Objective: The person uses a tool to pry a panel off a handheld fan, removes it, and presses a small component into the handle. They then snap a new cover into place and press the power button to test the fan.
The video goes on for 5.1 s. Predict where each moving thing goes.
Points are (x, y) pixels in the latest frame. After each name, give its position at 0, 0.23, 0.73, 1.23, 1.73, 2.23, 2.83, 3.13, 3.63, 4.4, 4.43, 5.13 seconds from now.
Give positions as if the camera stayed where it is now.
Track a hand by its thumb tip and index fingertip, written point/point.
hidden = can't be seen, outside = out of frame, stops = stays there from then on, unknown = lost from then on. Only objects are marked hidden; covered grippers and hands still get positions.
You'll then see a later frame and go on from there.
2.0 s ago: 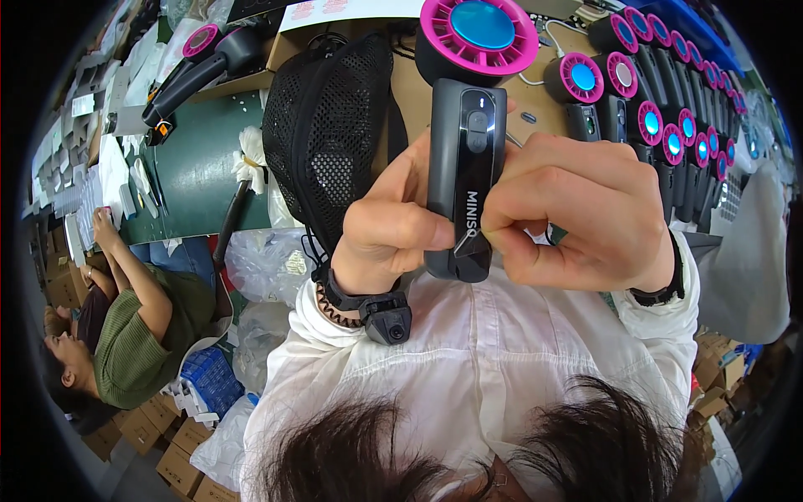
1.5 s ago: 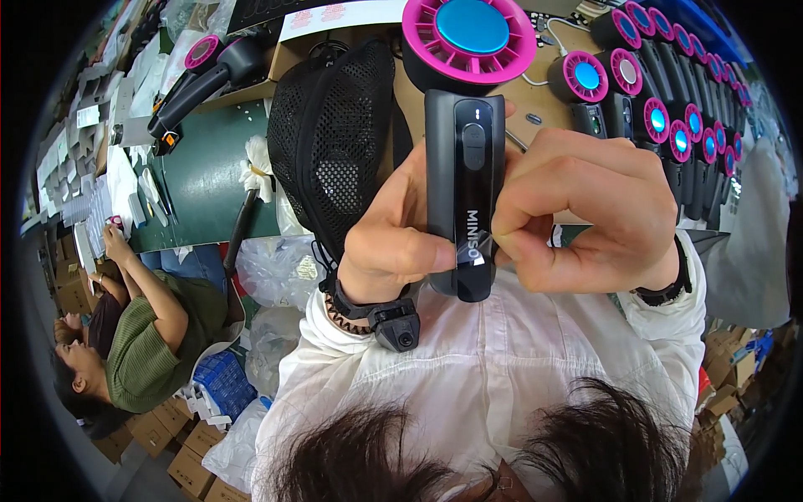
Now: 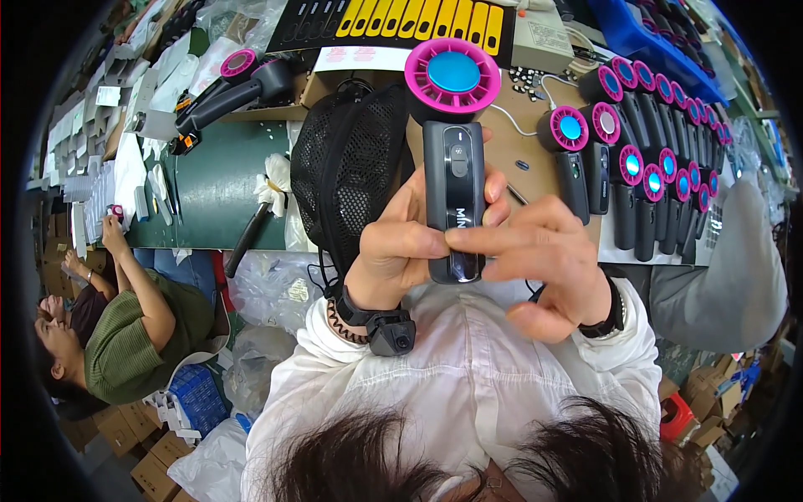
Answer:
black handheld fan with pink head: (453, 153) (450, 146) (425, 139) (423, 150) (421, 159) (430, 158) (428, 135) (412, 135) (373, 160) (316, 183) (318, 184) (320, 167)
black MINISO cover panel: (460, 203) (462, 194) (463, 190) (464, 198) (462, 207) (475, 212) (532, 147) (551, 163) (537, 211) (510, 80) (491, 63) (434, 1)
left hand: (438, 246)/(478, 130) (442, 243)/(479, 126) (473, 236)/(435, 125) (469, 236)/(424, 124) (463, 244)/(430, 130) (466, 243)/(442, 136) (446, 202)/(446, 124) (424, 194)/(434, 115) (379, 239)/(399, 134) (330, 255)/(336, 156) (333, 255)/(339, 156) (334, 240)/(351, 144)
right hand: (507, 304)/(501, 271) (515, 335)/(515, 315) (490, 254)/(502, 223) (493, 246)/(498, 226) (494, 254)/(500, 241) (510, 255)/(518, 244) (556, 199)/(553, 176) (579, 190)/(561, 177) (570, 229)/(548, 217) (545, 109)/(523, 95) (534, 97)/(515, 83) (473, 5)/outside

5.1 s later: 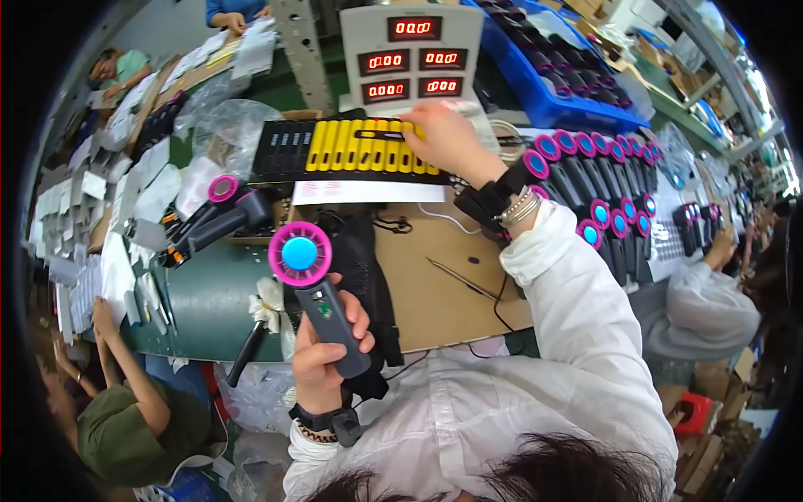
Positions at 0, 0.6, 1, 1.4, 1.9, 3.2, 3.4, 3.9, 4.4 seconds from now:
black handheld fan with pink head: (317, 296) (388, 278) (419, 278) (422, 290) (411, 291) (420, 279) (426, 286) (433, 286) (434, 283)
small gray oval button: hidden hidden hidden hidden (454, 184) (482, 312) (476, 328) (478, 337) (484, 323)
left hand: (338, 352)/(337, 275) (402, 337)/(404, 262) (425, 326)/(430, 278) (421, 325)/(428, 295) (417, 322)/(417, 291) (448, 317)/(433, 272) (457, 324)/(439, 277) (469, 322)/(449, 285) (472, 310)/(451, 292)
right hand: (413, 130)/(413, 121) (476, 197)/(473, 191) (470, 191)/(465, 185) (471, 185)/(463, 181) (464, 188)/(460, 184) (491, 311)/(490, 313) (491, 329)/(490, 329) (490, 336)/(486, 338) (495, 330)/(495, 326)

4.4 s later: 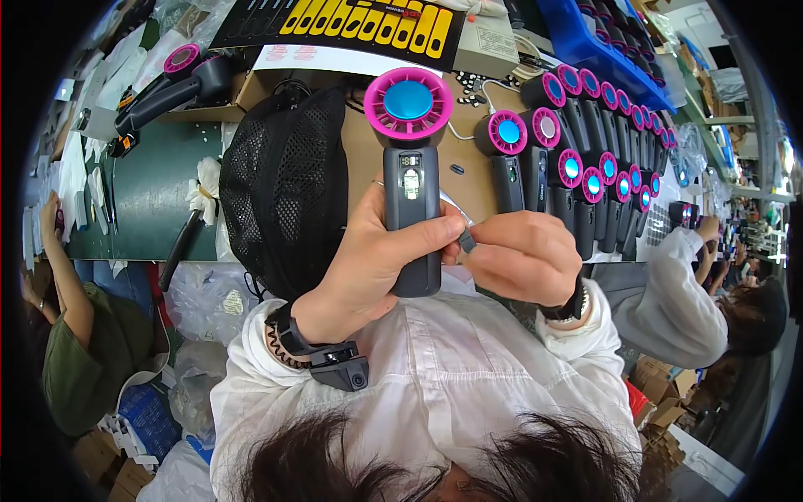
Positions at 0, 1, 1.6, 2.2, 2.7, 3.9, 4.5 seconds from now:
black handheld fan with pink head: (412, 172) (396, 152) (390, 156) (386, 152) (392, 156) (401, 160) (399, 163)
small gray oval button: (467, 241) (449, 212) (449, 198) (448, 186) (398, 169) (409, 174) (405, 176)
left hand: (457, 219)/(432, 190) (439, 198)/(405, 146) (422, 198)/(400, 148) (400, 212)/(397, 145) (393, 224)/(400, 152) (396, 227)/(408, 152) (393, 228)/(409, 151)
right hand: (478, 254)/(483, 248) (454, 223)/(451, 190) (453, 206)/(448, 179) (458, 183)/(452, 167) (407, 176)/(399, 164) (416, 176)/(407, 169) (416, 179)/(409, 161)

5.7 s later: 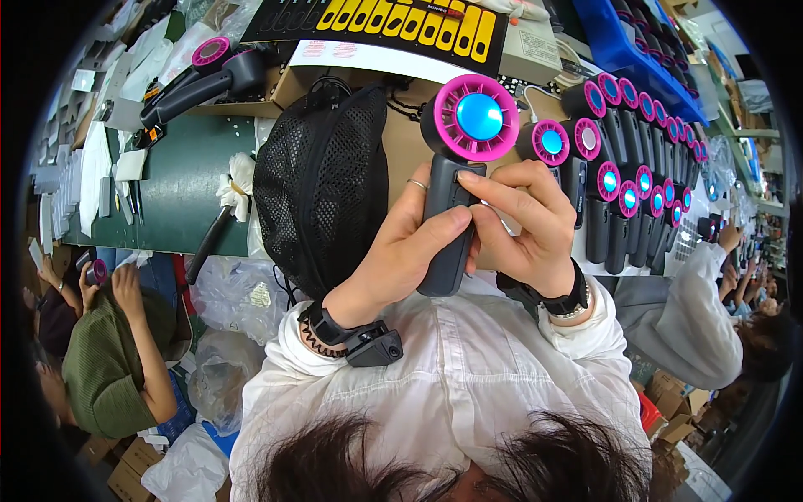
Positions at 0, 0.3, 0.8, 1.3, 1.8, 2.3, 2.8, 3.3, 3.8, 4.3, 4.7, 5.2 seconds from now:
small gray oval button: (462, 197) (462, 198) (445, 191) (453, 203) (452, 206) (452, 208) (452, 207) (455, 211) (451, 211) (450, 209) (451, 208) hidden
left hand: (462, 205)/(465, 167) (463, 210)/(467, 173) (453, 220)/(462, 169) (459, 237)/(464, 169) (460, 241)/(461, 170) (461, 245)/(460, 172) (460, 245)/(459, 175) (461, 250)/(460, 174) (451, 235)/(459, 174) (453, 221)/(459, 173) (456, 214)/(461, 177) (454, 204)/(459, 176)
right hand: (483, 207)/(471, 178) (486, 204)/(470, 183) (489, 207)/(499, 139) (471, 197)/(492, 111) (473, 205)/(488, 116) (471, 205)/(489, 114) unknown

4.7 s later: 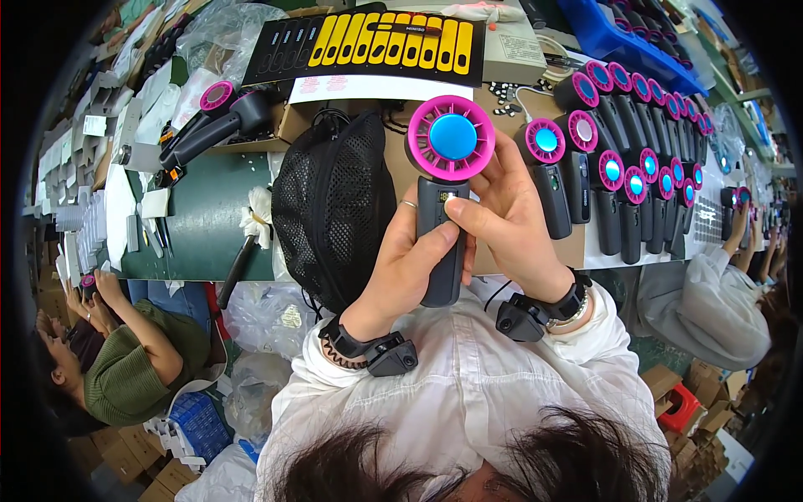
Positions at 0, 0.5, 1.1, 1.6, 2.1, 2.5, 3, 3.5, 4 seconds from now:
black handheld fan with pink head: (444, 195) (441, 189) (437, 188) (430, 186) (411, 184) (387, 171) (352, 157) (306, 129) (311, 101)
black MINISO cover panel: (408, 28) (408, 28) (408, 28) (408, 28) (408, 28) (408, 28) (398, 27) (398, 32) (389, 9)
small gray oval button: (448, 217) hidden hidden hidden (415, 196) (388, 184) (359, 166) (312, 138) (316, 109)
left hand: (451, 222)/(456, 187) (450, 213)/(455, 186) (448, 221)/(453, 183) (430, 214)/(443, 185) (412, 206)/(427, 176) (386, 193)/(404, 165) (312, 159)/(380, 175) (267, 132)/(333, 134) (270, 110)/(340, 90)
right hand: (455, 200)/(469, 124) (452, 192)/(465, 125) (450, 193)/(459, 130) (443, 195)/(453, 133) (421, 188)/(433, 117) (415, 145)/(423, 79) (426, 38)/(427, 32) (426, 38)/(426, 28) (442, 30)/(433, 12)

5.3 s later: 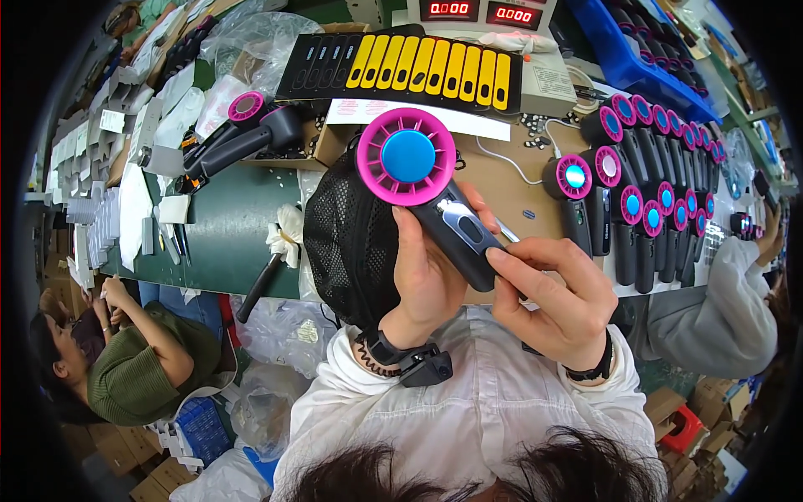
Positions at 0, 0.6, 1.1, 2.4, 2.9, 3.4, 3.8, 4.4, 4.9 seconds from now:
black handheld fan with pink head: (434, 201) (424, 207) (418, 212) stops
black MINISO cover panel: (472, 233) (465, 245) (460, 242) stops
small gray oval button: (469, 230) (457, 236) (451, 236) (448, 236) stops
left hand: (381, 207)/(457, 179) (370, 222)/(446, 179) (366, 230)/(443, 180) (370, 227)/(438, 178) unknown
right hand: (515, 274)/(502, 254) (500, 274)/(487, 259) (495, 275)/(483, 260) (492, 273)/(482, 258) (493, 274)/(482, 258) (491, 276)/(480, 261) (490, 272)/(482, 258) (484, 267)/(477, 255) (484, 269)/(477, 258)

